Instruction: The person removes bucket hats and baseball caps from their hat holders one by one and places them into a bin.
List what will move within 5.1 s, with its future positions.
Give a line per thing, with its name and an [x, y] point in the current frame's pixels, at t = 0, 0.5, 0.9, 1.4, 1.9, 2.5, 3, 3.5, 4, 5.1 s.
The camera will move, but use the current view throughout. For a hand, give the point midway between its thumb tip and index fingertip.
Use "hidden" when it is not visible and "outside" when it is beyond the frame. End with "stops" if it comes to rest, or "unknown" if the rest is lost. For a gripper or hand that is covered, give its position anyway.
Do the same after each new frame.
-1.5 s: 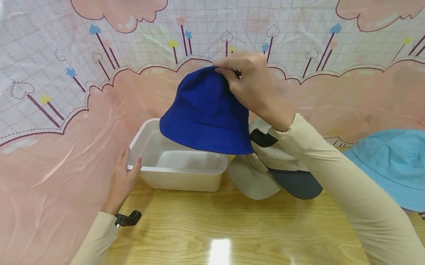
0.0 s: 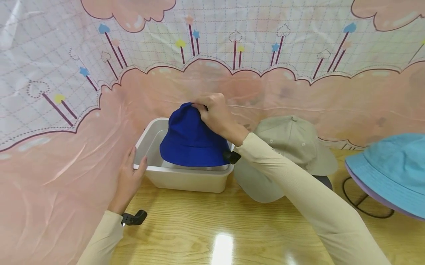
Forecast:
dark blue bucket hat: [194, 138] [190, 143] [192, 147] [195, 145] [196, 148] [183, 154] [188, 157] [194, 158] stops
right hand: [186, 103] [183, 110] [188, 116] [193, 116] [196, 122] [180, 141] [190, 156] [188, 147] [198, 139] [231, 129]

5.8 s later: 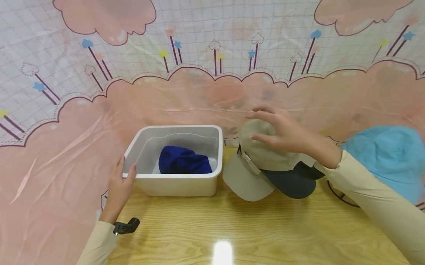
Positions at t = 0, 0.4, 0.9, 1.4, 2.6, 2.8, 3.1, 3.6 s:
right hand: [244, 127] [259, 124] [278, 120] [299, 122] [347, 125] [351, 123] [358, 123] [368, 126]

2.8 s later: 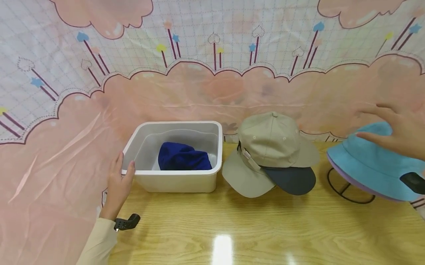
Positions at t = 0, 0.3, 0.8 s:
right hand: [353, 120] [360, 120] [370, 123]

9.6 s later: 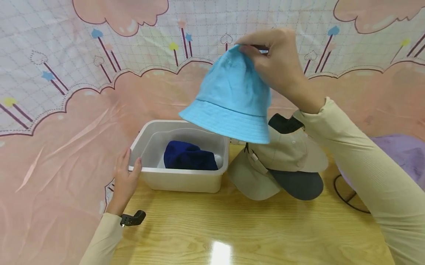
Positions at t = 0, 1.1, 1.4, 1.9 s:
light blue bucket hat: [232, 97] [191, 132] [189, 141] [193, 145]
right hand: [235, 44] [186, 93] [184, 104] [201, 116]

